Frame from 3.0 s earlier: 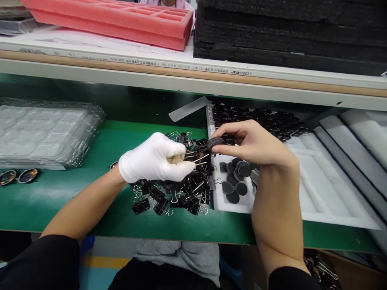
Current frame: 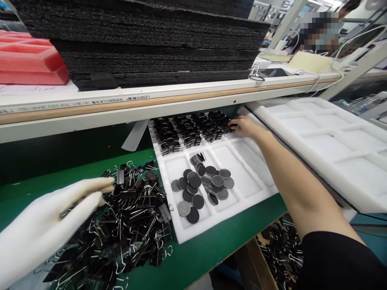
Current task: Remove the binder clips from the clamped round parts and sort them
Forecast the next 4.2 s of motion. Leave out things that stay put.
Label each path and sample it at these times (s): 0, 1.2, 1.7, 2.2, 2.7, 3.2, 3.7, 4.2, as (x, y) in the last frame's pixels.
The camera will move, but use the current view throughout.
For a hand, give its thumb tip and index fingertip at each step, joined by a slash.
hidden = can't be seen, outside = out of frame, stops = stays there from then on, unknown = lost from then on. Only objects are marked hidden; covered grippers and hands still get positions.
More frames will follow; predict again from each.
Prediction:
translucent plastic strip: (135, 135) (135, 135) (135, 138) (120, 135) (147, 125) stops
round part with copper coil: hidden (37, 254) (46, 231) (44, 234) (32, 236) (71, 187) (77, 188) (77, 200)
black round disc: hidden (207, 158) (192, 164) (174, 171) (149, 180) (101, 190) (95, 188) (101, 189)
right hand: (231, 128)/(226, 127) (203, 162)/(197, 160) (135, 147)/(137, 151) (107, 140)/(111, 133) (121, 196)/(136, 188) (82, 205)/(98, 171) (95, 192)/(106, 165) (93, 194)/(108, 163)

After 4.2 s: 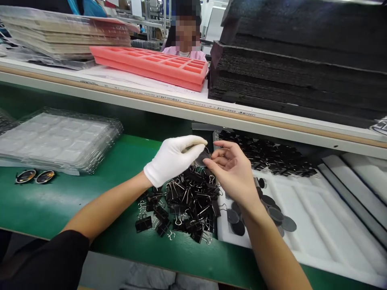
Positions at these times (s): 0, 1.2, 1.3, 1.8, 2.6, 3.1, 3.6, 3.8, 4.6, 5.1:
round part with copper coil: (204, 157) (200, 172) (200, 168) (210, 171) (228, 155) (188, 150) (166, 150) (173, 145) (169, 149) (162, 155)
black round disc: (204, 159) (200, 172) (200, 168) (211, 170) (229, 154) (188, 150) (166, 150) (173, 144) (169, 148) (162, 155)
black binder clip: hidden (178, 154) (191, 157) (201, 162) (203, 154) (150, 155) stops
left hand: (202, 148)/(207, 146) (186, 141)/(173, 148) (194, 139)/(183, 149) (200, 164)/(174, 164) (197, 158)/(179, 163) (152, 151)/(137, 159) (160, 136)/(154, 138) (157, 135)/(154, 137) (150, 138)/(152, 135) (150, 140)/(150, 135)
right hand: (203, 159)/(212, 145) (199, 170)/(198, 164) (202, 167)/(201, 161) (205, 171)/(207, 166) (227, 152)/(227, 148) (183, 160)/(181, 147) (165, 155)/(163, 150) (170, 150)/(171, 146) (163, 156)/(168, 154) (159, 162)/(158, 154)

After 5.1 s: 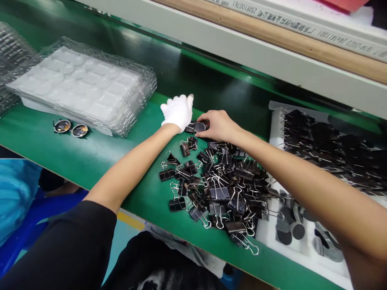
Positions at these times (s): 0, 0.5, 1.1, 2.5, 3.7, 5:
round part with copper coil: (201, 126) (201, 126) hidden (184, 129) (190, 130) (292, 165)
black round disc: (201, 126) (201, 126) hidden (184, 129) (190, 130) (293, 164)
black binder clip: (190, 128) (190, 128) (185, 126) (175, 127) (182, 129) (329, 187)
black binder clip: hidden hidden hidden (196, 131) (197, 129) (314, 174)
left hand: (188, 103)/(188, 96) (191, 103)/(189, 97) (184, 114)/(178, 123) (178, 136)/(172, 126) (185, 137)/(177, 127) (192, 106)/(190, 111)
right hand: (196, 135)/(195, 125) (194, 135)/(193, 124) (191, 141)/(187, 141) (201, 95)/(197, 104) (205, 95)/(203, 104) (288, 171)/(282, 159)

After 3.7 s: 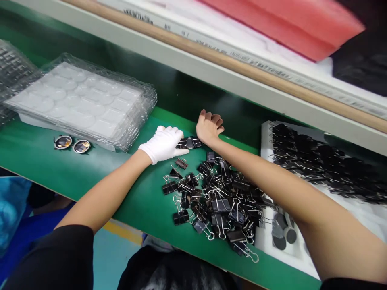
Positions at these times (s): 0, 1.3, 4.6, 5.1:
round part with copper coil: (190, 143) (283, 181) hidden hidden
black round disc: (190, 143) (284, 180) hidden hidden
black binder clip: (183, 143) (264, 176) hidden hidden
black binder clip: (197, 143) (300, 189) hidden hidden
round part with copper coil: hidden hidden (173, 154) (200, 136)
black round disc: hidden hidden (320, 221) (373, 240)
left hand: (186, 150)/(177, 140) (195, 129)/(190, 129) (170, 160)/(172, 141) (209, 148)/(203, 131)
right hand: (202, 111)/(200, 119) (280, 186)/(275, 176) (325, 233)/(313, 226) (381, 239)/(358, 237)

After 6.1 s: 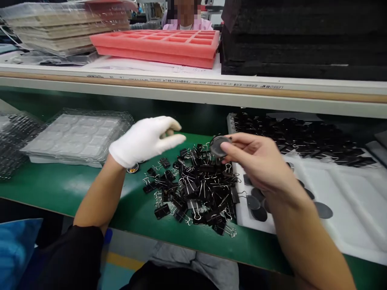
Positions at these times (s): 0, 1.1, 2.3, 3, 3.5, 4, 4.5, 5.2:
round part with copper coil: (220, 147) (220, 153) (225, 135) (240, 133) (219, 155) (219, 151) (236, 151) (236, 169)
black round disc: (220, 146) (221, 153) (226, 134) (240, 132) (219, 154) (219, 150) (236, 150) (236, 168)
black binder clip: hidden (211, 147) (214, 142) (242, 144) (226, 168) (216, 163) (231, 164) (250, 167)
black binder clip: hidden hidden hidden (187, 153) (204, 152) (206, 136) (211, 144) (225, 171)
left hand: (184, 145)/(177, 139) (206, 160)/(185, 161) (204, 147)/(192, 159) (185, 157)/(180, 159) (199, 154)/(204, 139) (209, 150)/(196, 154) (205, 155)/(193, 159) (216, 179)/(201, 180)
right hand: (217, 145)/(216, 142) (219, 154)/(214, 144) (229, 132)/(227, 133) (241, 123)/(238, 130) (215, 152)/(207, 153) (219, 143)/(212, 146) (227, 154)/(229, 147) (234, 179)/(237, 169)

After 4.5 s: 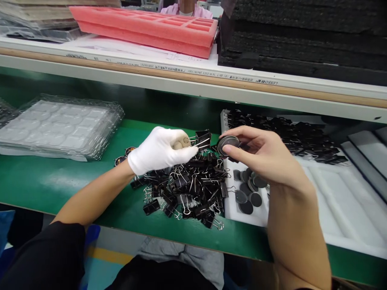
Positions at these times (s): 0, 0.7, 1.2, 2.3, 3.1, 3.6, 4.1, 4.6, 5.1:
round part with copper coil: (228, 146) (227, 165) (214, 148) (351, 168) (346, 168) hidden hidden hidden hidden
black round disc: (229, 145) (227, 163) (214, 147) (352, 167) (347, 167) hidden hidden hidden hidden
black binder clip: (222, 159) (241, 162) (227, 148) (365, 169) (359, 169) hidden hidden hidden hidden
black binder clip: (203, 139) (217, 166) (203, 148) (337, 167) (333, 166) hidden hidden hidden hidden
round part with copper coil: (120, 161) (120, 161) (120, 161) hidden hidden (123, 156) (131, 152) (194, 145) (213, 133)
black round disc: hidden hidden hidden hidden hidden (302, 200) (261, 177) (201, 143) (210, 134)
left hand: (197, 149)/(184, 154) (207, 174)/(192, 175) (205, 146)/(193, 158) (188, 145)/(192, 140) (181, 145)/(180, 138) (127, 161)/(127, 144) (139, 153)/(139, 139) (195, 154)/(208, 112) (189, 129)/(193, 115)
right hand: (219, 149)/(221, 141) (225, 174)/(228, 164) (215, 160)/(218, 124) (351, 169)/(336, 163) (356, 170)/(343, 160) (300, 208)/(294, 195) unknown

